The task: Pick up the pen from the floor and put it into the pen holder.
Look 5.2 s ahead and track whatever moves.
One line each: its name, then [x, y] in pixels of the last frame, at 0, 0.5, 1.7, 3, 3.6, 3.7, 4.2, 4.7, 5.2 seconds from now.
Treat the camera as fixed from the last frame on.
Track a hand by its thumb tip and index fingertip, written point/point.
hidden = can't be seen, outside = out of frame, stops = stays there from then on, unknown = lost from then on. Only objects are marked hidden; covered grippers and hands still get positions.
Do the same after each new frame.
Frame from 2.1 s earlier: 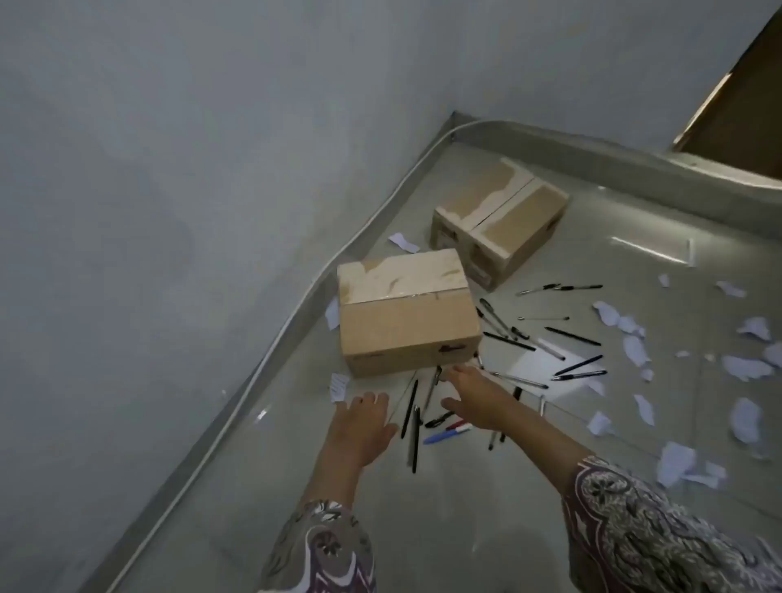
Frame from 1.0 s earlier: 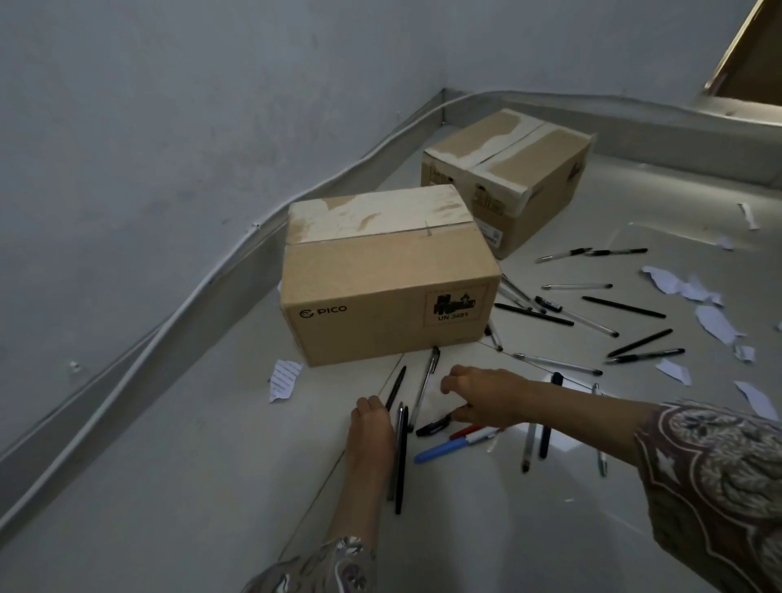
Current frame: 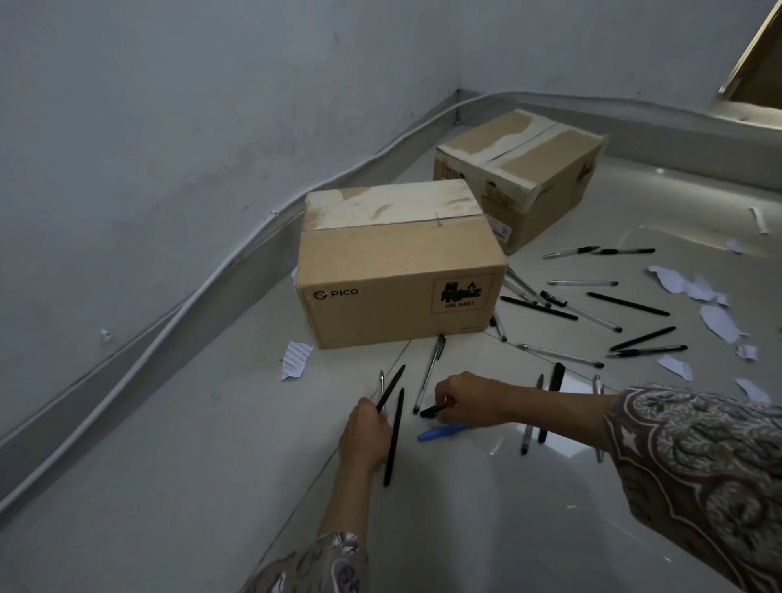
slim black pen: [390, 389] [324, 385] [360, 368] outside hidden hidden hidden hidden hidden
clear pen with silver tip: [378, 391] [339, 391] [371, 374] outside hidden hidden hidden hidden hidden
long black pen: [393, 438] [379, 434] [430, 374] outside hidden hidden hidden hidden hidden
clear pen with black cap: [429, 373] [429, 373] [427, 379] outside hidden hidden hidden hidden hidden
left hand: [379, 407]/[375, 415] [332, 408]/[336, 416] [366, 391]/[374, 399] outside unknown
right hand: [437, 413]/[443, 406] [367, 426]/[391, 426] [423, 372]/[431, 370] outside unknown

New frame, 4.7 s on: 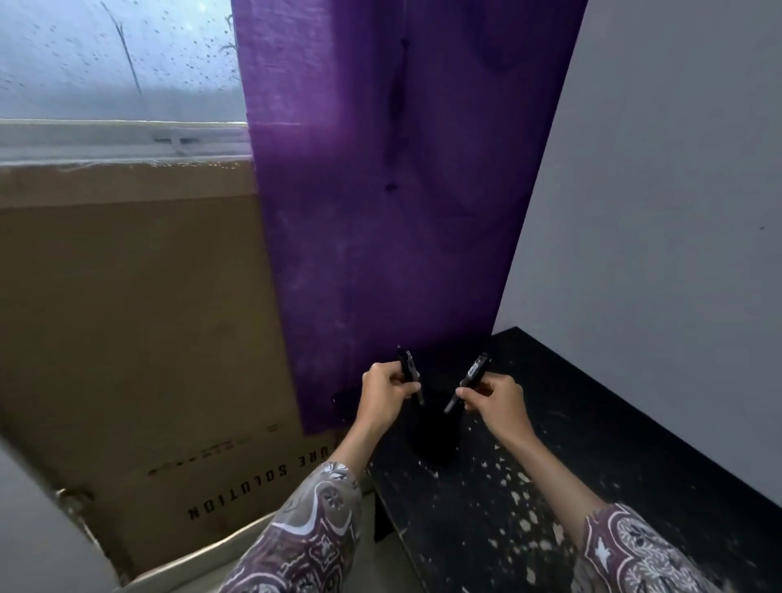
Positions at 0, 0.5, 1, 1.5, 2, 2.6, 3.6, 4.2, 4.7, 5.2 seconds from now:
slim black pen: [406, 369] [441, 400] [435, 412] hidden hidden hidden hidden hidden hidden hidden
clear pen with silver tip: [414, 377] [445, 400] [440, 415] hidden hidden hidden hidden hidden hidden hidden
long black pen: [470, 381] [458, 400] [450, 418] hidden hidden hidden hidden hidden hidden hidden
clear pen with black cap: [467, 380] [454, 398] [447, 417] hidden hidden hidden hidden hidden hidden hidden
left hand: [417, 385]/[420, 379] [442, 414]/[445, 414] [439, 424]/[442, 403] [416, 431]/[412, 394] outside/[254, 581] outside unknown
right hand: [458, 388]/[458, 393] [450, 414]/[449, 412] [450, 430]/[445, 416] [455, 440]/[458, 423] outside/[373, 563] outside unknown

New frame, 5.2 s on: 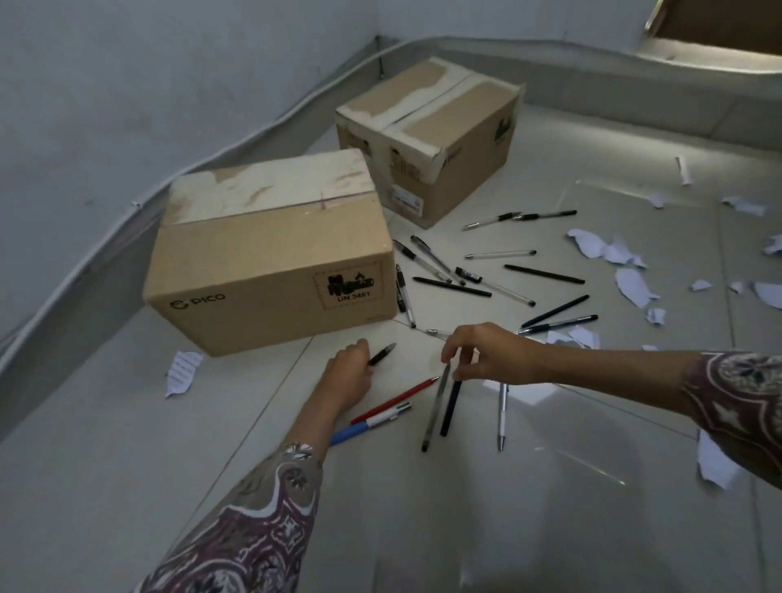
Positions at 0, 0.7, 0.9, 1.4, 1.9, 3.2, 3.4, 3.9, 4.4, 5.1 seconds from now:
black retractable pen: [373, 361] [415, 358] [378, 340] [294, 370] [339, 371] [410, 361] [440, 304] [576, 144] hidden hidden
red pen: [395, 400] [362, 392] [352, 390] [284, 409] [338, 392] [418, 376] [443, 327] [575, 194] hidden hidden
blue and white pen: [369, 423] [369, 423] [369, 423] [349, 436] [438, 373] [463, 344] [497, 305] [667, 148] hidden hidden
gray translucent pen: [436, 407] [436, 407] [436, 407] [436, 407] [436, 407] [456, 347] [488, 320] [616, 201] hidden hidden
left hand: [368, 365]/[365, 360] [421, 364]/[414, 361] [380, 344]/[383, 349] [308, 369]/[317, 375] [361, 357]/[366, 362] [430, 343]/[433, 344] [460, 299]/[461, 295] [578, 183]/[577, 181] unknown
right hand: [451, 372]/[441, 360] [461, 386]/[455, 379] [440, 395]/[431, 383] [362, 427]/[350, 423] [432, 371]/[437, 362] [453, 330]/[460, 338] [482, 296]/[488, 301] [611, 180]/[629, 176] unknown

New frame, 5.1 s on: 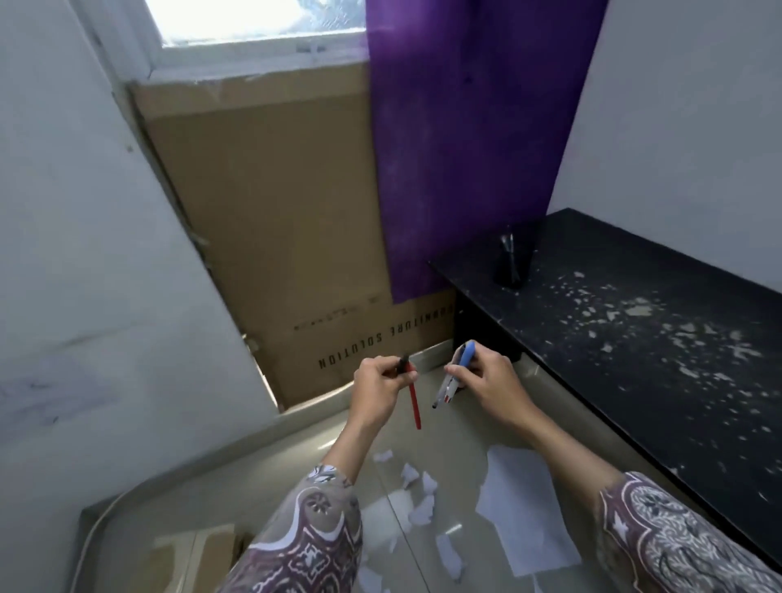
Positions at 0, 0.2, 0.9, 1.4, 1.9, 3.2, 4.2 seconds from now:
black retractable pen: [402, 368] [411, 330] [495, 206] [519, 212] [518, 232] hidden hidden
red pen: [413, 397] [418, 348] [503, 224] [526, 221] [521, 239] hidden hidden
blue and white pen: [458, 369] [476, 325] [558, 192] [557, 195] [543, 215] [533, 245] hidden
gray translucent pen: [446, 379] [466, 331] [554, 184] [556, 187] [544, 208] hidden hidden
left hand: [416, 374]/[417, 373] [422, 331]/[427, 329] [504, 212]/[505, 209] [522, 218]/[531, 209] [521, 236]/[519, 223] [344, 389]/[330, 374] outside
right hand: [449, 363]/[457, 370] [468, 323]/[477, 330] [546, 205]/[551, 212] [543, 219]/[551, 217] [537, 236]/[536, 224] [389, 354]/[393, 333] outside

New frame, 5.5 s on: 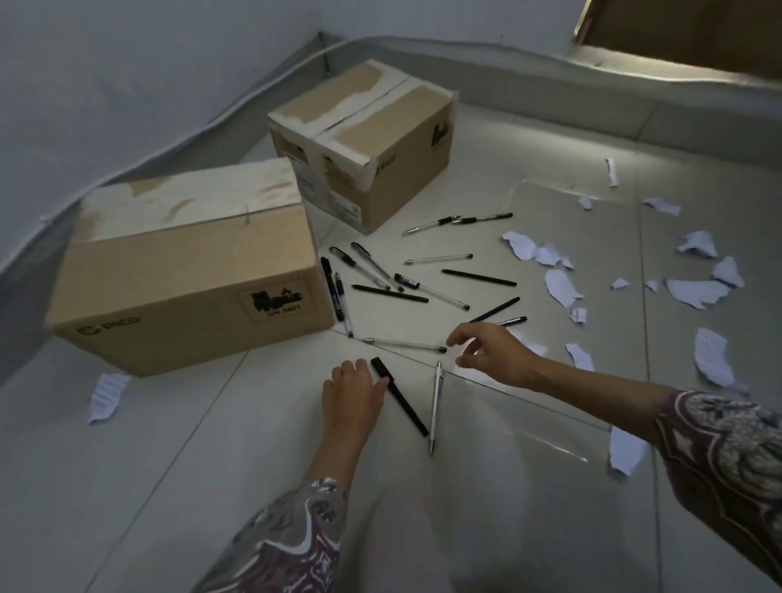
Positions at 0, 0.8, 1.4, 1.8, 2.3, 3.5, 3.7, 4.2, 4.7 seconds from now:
thick black capped pen: [400, 396] [387, 390] [356, 390] [376, 391] [367, 386] [319, 375] [321, 376] [370, 355] [446, 258]
white and silver pen: [435, 407] [436, 413] [410, 400] [382, 383] [375, 382] [328, 371] [330, 373] [376, 354] [453, 260]
clear pen with black end: [404, 345] [404, 345] [404, 345] [402, 344] [398, 344] [361, 318] [361, 320] [395, 315] [492, 219]
clear pen with black grip: [343, 304] [343, 304] [343, 304] [343, 304] [343, 304] [343, 308] [347, 311] [381, 297] [494, 180]
left hand: [383, 372]/[362, 370] [385, 372]/[382, 378] [356, 372]/[352, 380] [375, 371]/[376, 376] [368, 373]/[374, 368] [325, 364]/[323, 354] [327, 366]/[324, 355] [381, 346]/[379, 338] [460, 256]/[457, 248]
right hand: [455, 359]/[446, 346] [445, 400]/[428, 388] [418, 399]/[418, 399] [376, 369]/[378, 371] [383, 347]/[378, 350] [343, 297]/[348, 298] [343, 300]/[349, 295] [377, 294]/[381, 298] [490, 186]/[496, 194]

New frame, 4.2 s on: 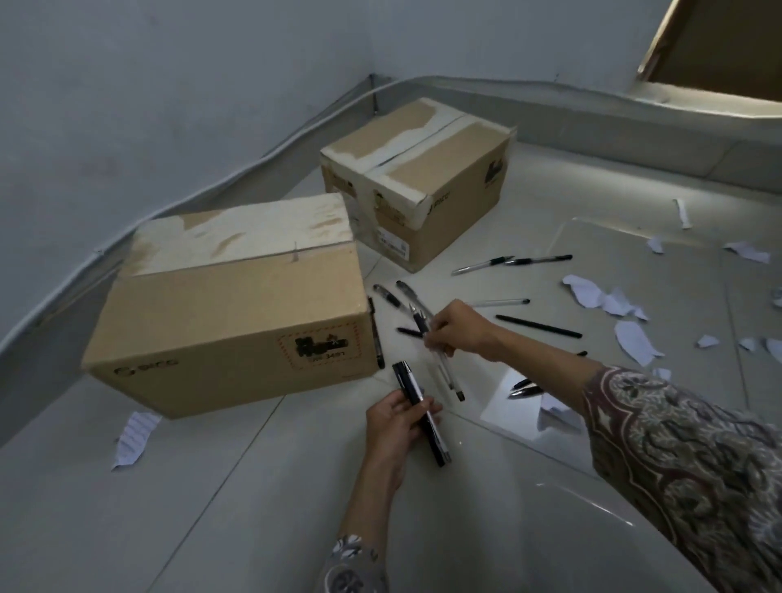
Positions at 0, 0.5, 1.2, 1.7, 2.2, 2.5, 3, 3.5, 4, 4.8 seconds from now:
thick black capped pen: [420, 415] [517, 316] hidden hidden hidden hidden hidden hidden hidden hidden
white and silver pen: [426, 412] [526, 316] hidden hidden hidden hidden hidden hidden hidden hidden
clear pen with black end: [445, 364] [579, 259] hidden hidden hidden hidden hidden hidden hidden hidden
clear pen with black grip: [433, 346] [586, 220] hidden hidden hidden hidden hidden hidden hidden hidden
left hand: [432, 403]/[430, 393] [536, 310]/[532, 300] unknown
right hand: [428, 341]/[432, 348] [575, 231]/[582, 241] unknown

